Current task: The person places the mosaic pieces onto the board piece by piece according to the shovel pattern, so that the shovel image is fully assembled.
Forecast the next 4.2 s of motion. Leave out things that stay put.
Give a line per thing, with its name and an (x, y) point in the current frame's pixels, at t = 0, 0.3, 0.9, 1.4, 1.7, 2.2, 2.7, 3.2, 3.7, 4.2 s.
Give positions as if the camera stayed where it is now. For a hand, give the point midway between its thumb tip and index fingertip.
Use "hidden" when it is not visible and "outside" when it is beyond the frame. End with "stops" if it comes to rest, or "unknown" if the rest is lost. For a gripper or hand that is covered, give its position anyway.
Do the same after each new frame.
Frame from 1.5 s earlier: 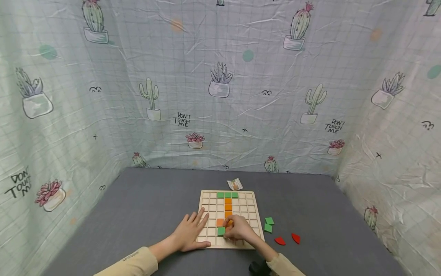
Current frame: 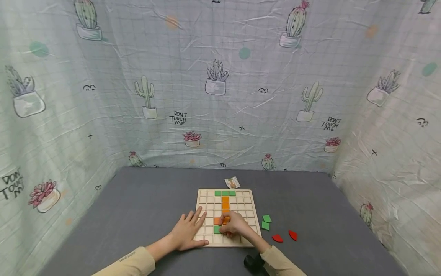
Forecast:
right hand: (218, 231) (218, 230) (228, 224) (248, 221) (258, 219) (272, 216) (272, 219) (267, 221) stops

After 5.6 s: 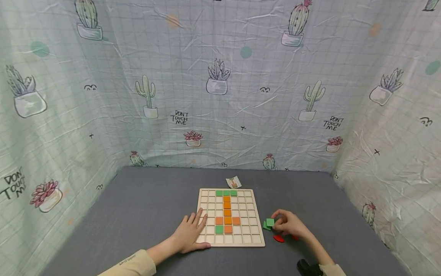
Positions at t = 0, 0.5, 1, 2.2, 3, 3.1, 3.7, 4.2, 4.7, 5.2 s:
green square tile: (270, 222) (261, 230) (250, 234) (232, 237) (231, 238) stops
right hand: (272, 225) (262, 233) (251, 237) (233, 240) stops

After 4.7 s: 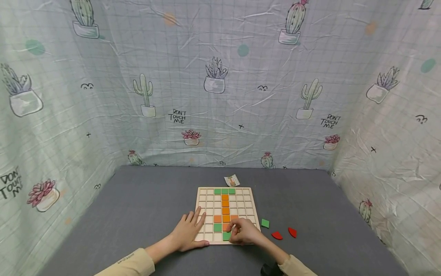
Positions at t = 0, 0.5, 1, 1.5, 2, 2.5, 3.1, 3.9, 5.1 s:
right hand: (228, 239) (228, 239) (232, 234) (246, 231) (261, 229) (268, 226) (263, 223) (267, 219) (269, 222)

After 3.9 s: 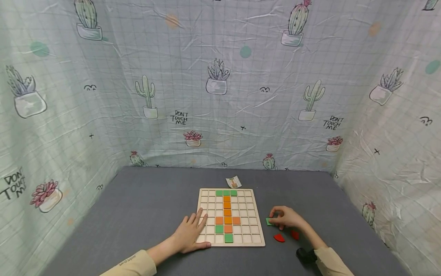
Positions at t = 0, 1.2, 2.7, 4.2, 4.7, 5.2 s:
green square tile: (269, 222) (269, 223) (260, 222) (237, 234) (237, 233) (237, 229)
right hand: (269, 222) (271, 225) (260, 226) (239, 234) (238, 237) (237, 233)

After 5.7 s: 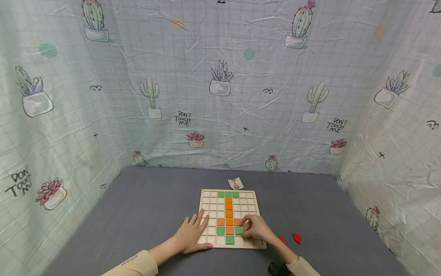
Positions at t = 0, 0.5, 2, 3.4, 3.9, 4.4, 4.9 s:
red quarter-circle tile: (283, 240) (283, 240) (280, 241) (277, 235) (277, 236) (276, 236) (268, 235)
right hand: (239, 233) (238, 233) (277, 237) (277, 239) (278, 241) (276, 240) (268, 238)

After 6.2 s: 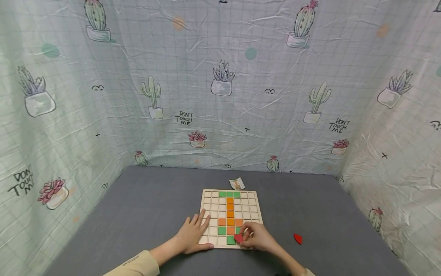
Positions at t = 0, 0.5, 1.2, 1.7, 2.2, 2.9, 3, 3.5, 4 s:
red quarter-circle tile: (238, 238) (232, 240) (225, 240) stops
right hand: (240, 243) (234, 245) (226, 244) stops

